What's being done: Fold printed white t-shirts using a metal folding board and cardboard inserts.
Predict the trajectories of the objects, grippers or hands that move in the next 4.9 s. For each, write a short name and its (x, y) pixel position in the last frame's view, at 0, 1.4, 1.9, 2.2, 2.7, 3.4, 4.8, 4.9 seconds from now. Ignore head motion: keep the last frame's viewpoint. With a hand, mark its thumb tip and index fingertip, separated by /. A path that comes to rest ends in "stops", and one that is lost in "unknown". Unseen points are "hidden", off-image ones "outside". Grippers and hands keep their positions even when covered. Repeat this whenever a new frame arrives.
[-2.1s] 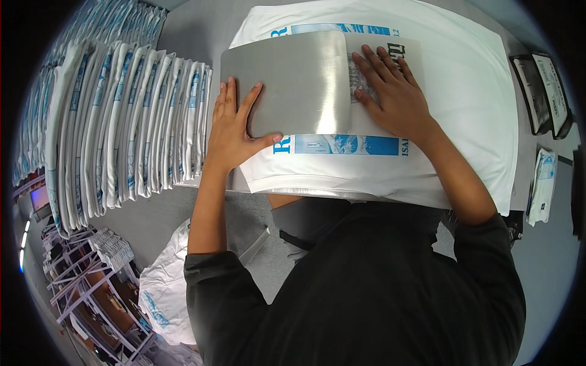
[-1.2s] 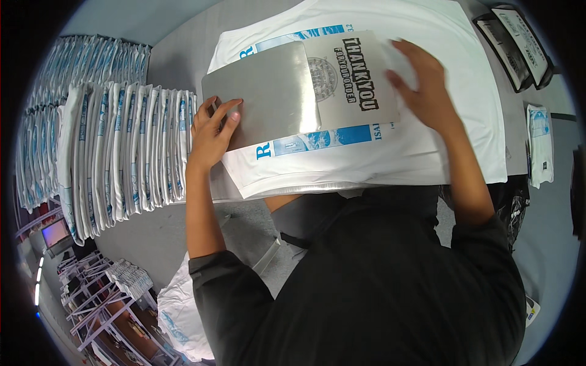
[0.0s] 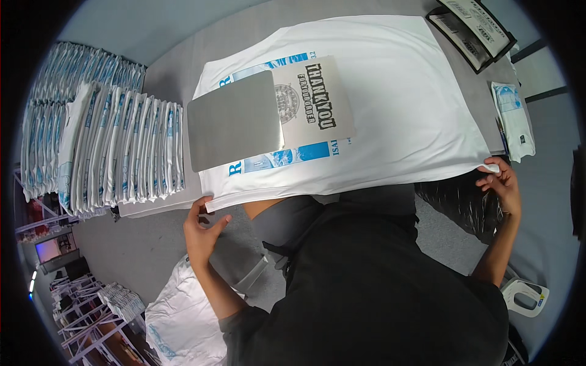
white t-shirt with blue print: (362, 112) (346, 110) (335, 102) (323, 104) (327, 104) (331, 103) (338, 103) (337, 104)
left hand: (219, 212)/(212, 202) (207, 87)/(195, 81) (201, 91)/(196, 84) (202, 133)/(203, 120) (201, 131)/(204, 140) (202, 124)/(204, 129) (410, 132)/(400, 89) (414, 128)/(403, 87)
right hand: (495, 167)/(490, 160) (414, 23)/(410, 15) (433, 25)/(432, 18) (469, 109)/(466, 96) (469, 115)/(468, 106) (468, 115)/(467, 107) (421, 75)/(408, 59) (420, 72)/(406, 58)

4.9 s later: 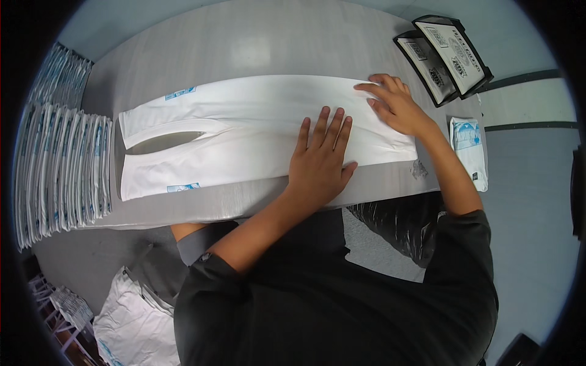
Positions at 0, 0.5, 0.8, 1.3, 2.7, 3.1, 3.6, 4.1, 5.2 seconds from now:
white t-shirt with blue print: (273, 128) (264, 155) (262, 156) (230, 155) (223, 158) (226, 170) (178, 150) (181, 152) (139, 94)
metal folding board: (165, 142) (165, 142) (165, 142) (165, 142) (165, 142) (165, 142) (165, 142) (165, 142) (153, 111)
left hand: (353, 166)/(349, 121) (335, 207)/(348, 178) (353, 213)/(360, 185) (276, 192)/(285, 179) (242, 210)/(227, 171) (213, 228)/(208, 191) (173, 190)/(192, 185) (166, 159)/(146, 140) (111, 180)/(96, 172)
right hand: (374, 103)/(362, 85) (386, 136)/(362, 139) (376, 148)/(357, 144) (290, 122)/(299, 116) (261, 94)/(227, 113) (250, 113)/(232, 122) (196, 109)/(222, 110) (168, 126)/(154, 113) (231, 58)/(206, 49)

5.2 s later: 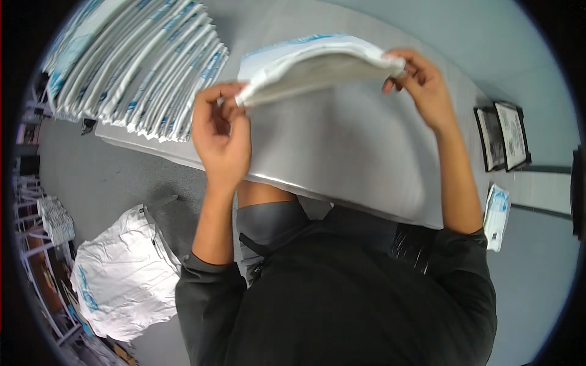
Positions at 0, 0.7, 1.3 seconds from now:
white t-shirt with blue print: (316, 50) (323, 115) (339, 129)
metal folding board: (320, 73) (340, 167) (379, 172)
left hand: (243, 106)/(233, 88) (290, 165)/(277, 155) (321, 192)/(311, 190)
right hand: (398, 75)/(383, 56) (387, 147)/(384, 149) (413, 153)/(409, 152)

